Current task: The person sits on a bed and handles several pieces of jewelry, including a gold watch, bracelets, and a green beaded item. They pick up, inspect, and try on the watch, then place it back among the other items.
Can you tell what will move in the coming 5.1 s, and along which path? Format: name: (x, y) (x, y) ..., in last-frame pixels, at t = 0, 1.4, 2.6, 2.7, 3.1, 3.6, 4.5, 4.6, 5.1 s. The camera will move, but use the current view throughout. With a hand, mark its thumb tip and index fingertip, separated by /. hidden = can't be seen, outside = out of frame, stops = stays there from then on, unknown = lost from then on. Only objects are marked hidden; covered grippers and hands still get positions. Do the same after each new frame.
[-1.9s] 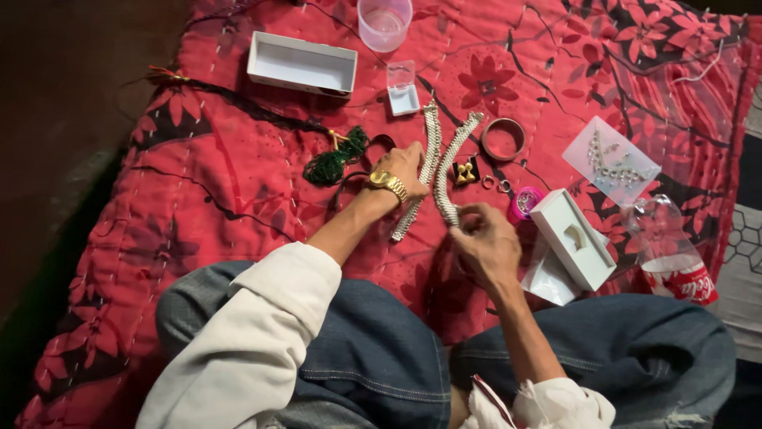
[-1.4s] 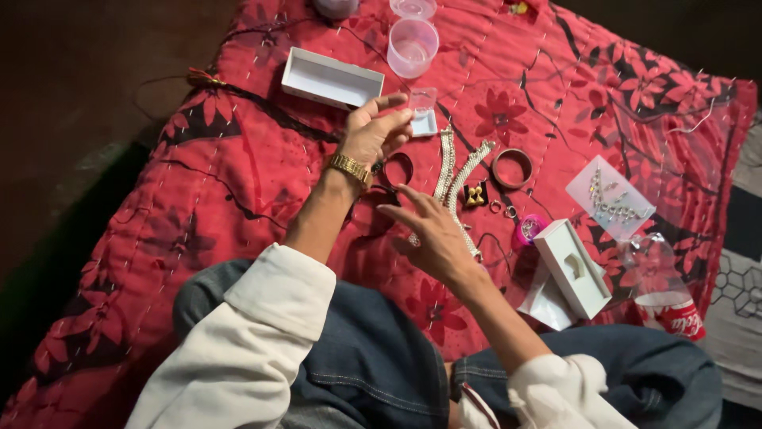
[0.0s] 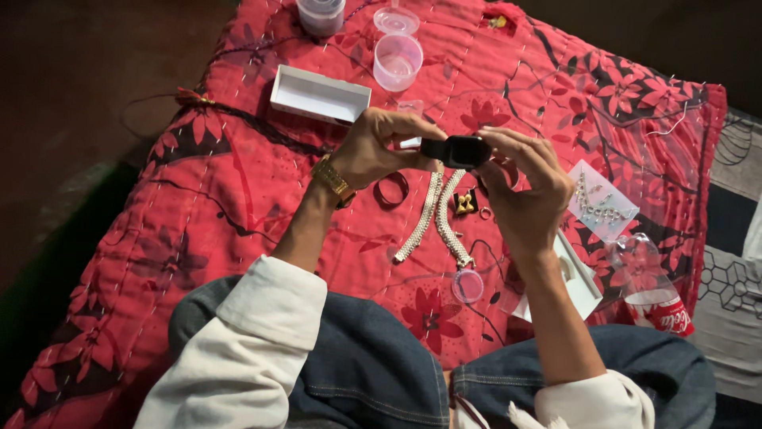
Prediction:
black smartwatch: (460, 151) (403, 164) (411, 182) (415, 181) (419, 175) (422, 168) (427, 160) (432, 160) (435, 171)
left hand: (431, 169)/(444, 139) (376, 162)/(379, 154) (399, 194)/(396, 164) (400, 195)/(398, 164) (387, 175)/(399, 159) (399, 172)/(403, 156) (405, 170)/(405, 154) (411, 176)/(411, 157) (415, 182)/(415, 162)
right hand: (481, 162)/(489, 132) (403, 228)/(406, 220) (399, 257)/(403, 241) (398, 253)/(404, 233) (401, 248)/(408, 230) (437, 193)/(440, 180) (434, 188)/(449, 154) (434, 190)/(453, 156) (431, 207)/(450, 166)

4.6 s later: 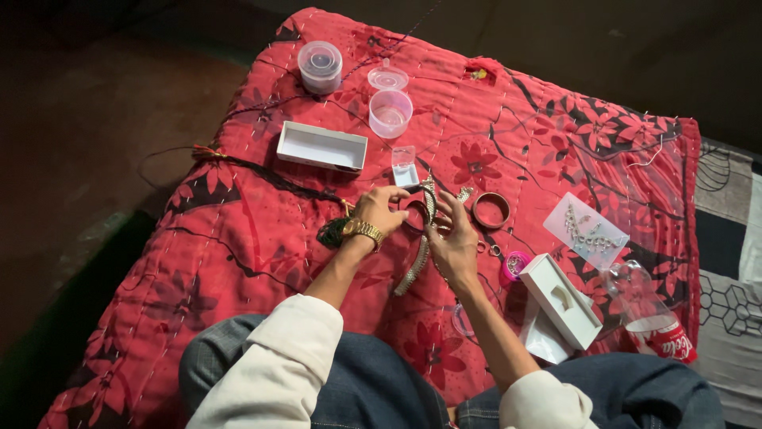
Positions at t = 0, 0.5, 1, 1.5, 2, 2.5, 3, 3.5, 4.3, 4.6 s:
black smartwatch: (420, 198) (425, 209) (417, 228) (417, 232) (421, 215) stops
green beaded necklace with gold pendant: (332, 231) (332, 231) (332, 231) (332, 231) (332, 231) (371, 221) (390, 222) (404, 224) (410, 230) (419, 236)
left hand: (405, 212)/(405, 195) (410, 218)/(409, 199) (409, 232)/(398, 211) (419, 238)/(414, 216) (409, 233)/(404, 209) (363, 227)/(346, 199) (381, 210)/(384, 195) (401, 201)/(394, 175) (411, 192)/(402, 168) (427, 212)/(429, 189)
right hand: (427, 225)/(442, 192) (425, 241)/(440, 202) (421, 253)/(430, 213) (424, 261)/(431, 217) (425, 270)/(423, 229) (425, 279)/(424, 239) (421, 278)/(422, 240) (412, 252)/(435, 229) (420, 255)/(430, 225) (424, 248)/(429, 228)

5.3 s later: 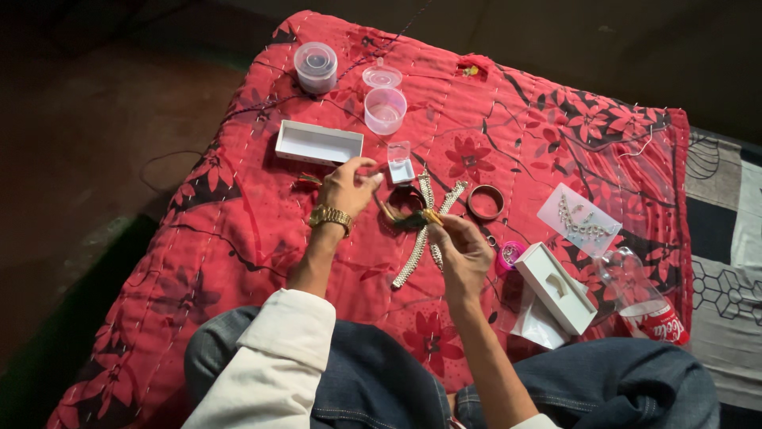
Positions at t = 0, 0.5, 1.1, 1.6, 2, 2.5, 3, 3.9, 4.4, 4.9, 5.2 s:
green beaded necklace with gold pendant: (412, 219) (434, 214) (433, 219) (435, 218) (435, 216) (433, 211) (435, 206) (436, 213) (436, 216) (441, 210) (440, 211)
left hand: (381, 175)/(373, 162) (429, 200)/(440, 192) (425, 195)/(434, 194) (425, 196)/(434, 198) (425, 197)/(436, 195) (424, 200)/(434, 179) (424, 208)/(435, 176) (426, 218)/(441, 185) (426, 218)/(441, 185) (426, 213)/(437, 183) (424, 203)/(433, 235)
right hand: (437, 227)/(442, 218) (462, 206)/(455, 202) (461, 201)/(455, 193) (464, 201)/(454, 198) (462, 201)/(458, 189) (460, 211)/(460, 187) (452, 214)/(481, 173) (454, 215)/(472, 188) (473, 215)/(475, 196) (473, 215)/(489, 190) (470, 217)/(491, 189)

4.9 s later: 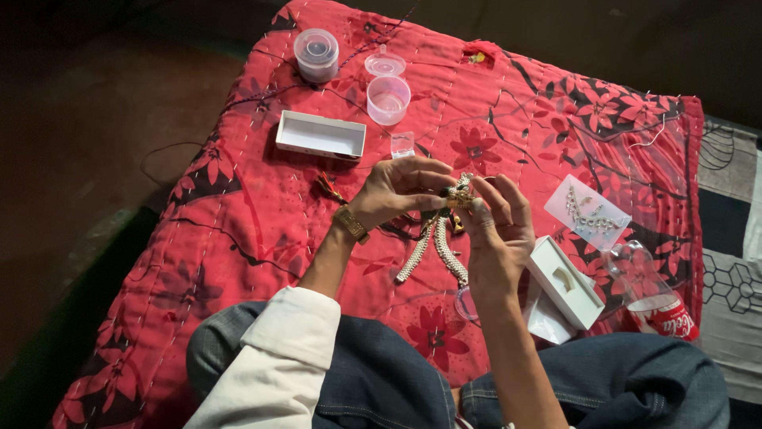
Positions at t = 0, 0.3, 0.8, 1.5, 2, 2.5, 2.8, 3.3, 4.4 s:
green beaded necklace with gold pendant: (448, 200) (447, 201) (445, 192) (432, 213) (432, 224) (435, 232) (401, 212) (341, 213) (358, 220)
left hand: (433, 203)/(444, 172) (431, 193)/(439, 226) (440, 181)/(467, 177) (443, 188)/(467, 171) (443, 198)/(459, 188) (451, 210)/(469, 194) (415, 190)/(420, 184) (354, 188)/(357, 182) (352, 158)/(354, 152)
right hand: (481, 205)/(498, 179) (478, 207)/(500, 178) (459, 232)/(492, 199) (434, 248)/(438, 222) (457, 246)/(449, 236) (432, 254)/(429, 241) (425, 263)/(423, 245) (451, 231)/(458, 204) (367, 257)/(366, 256)

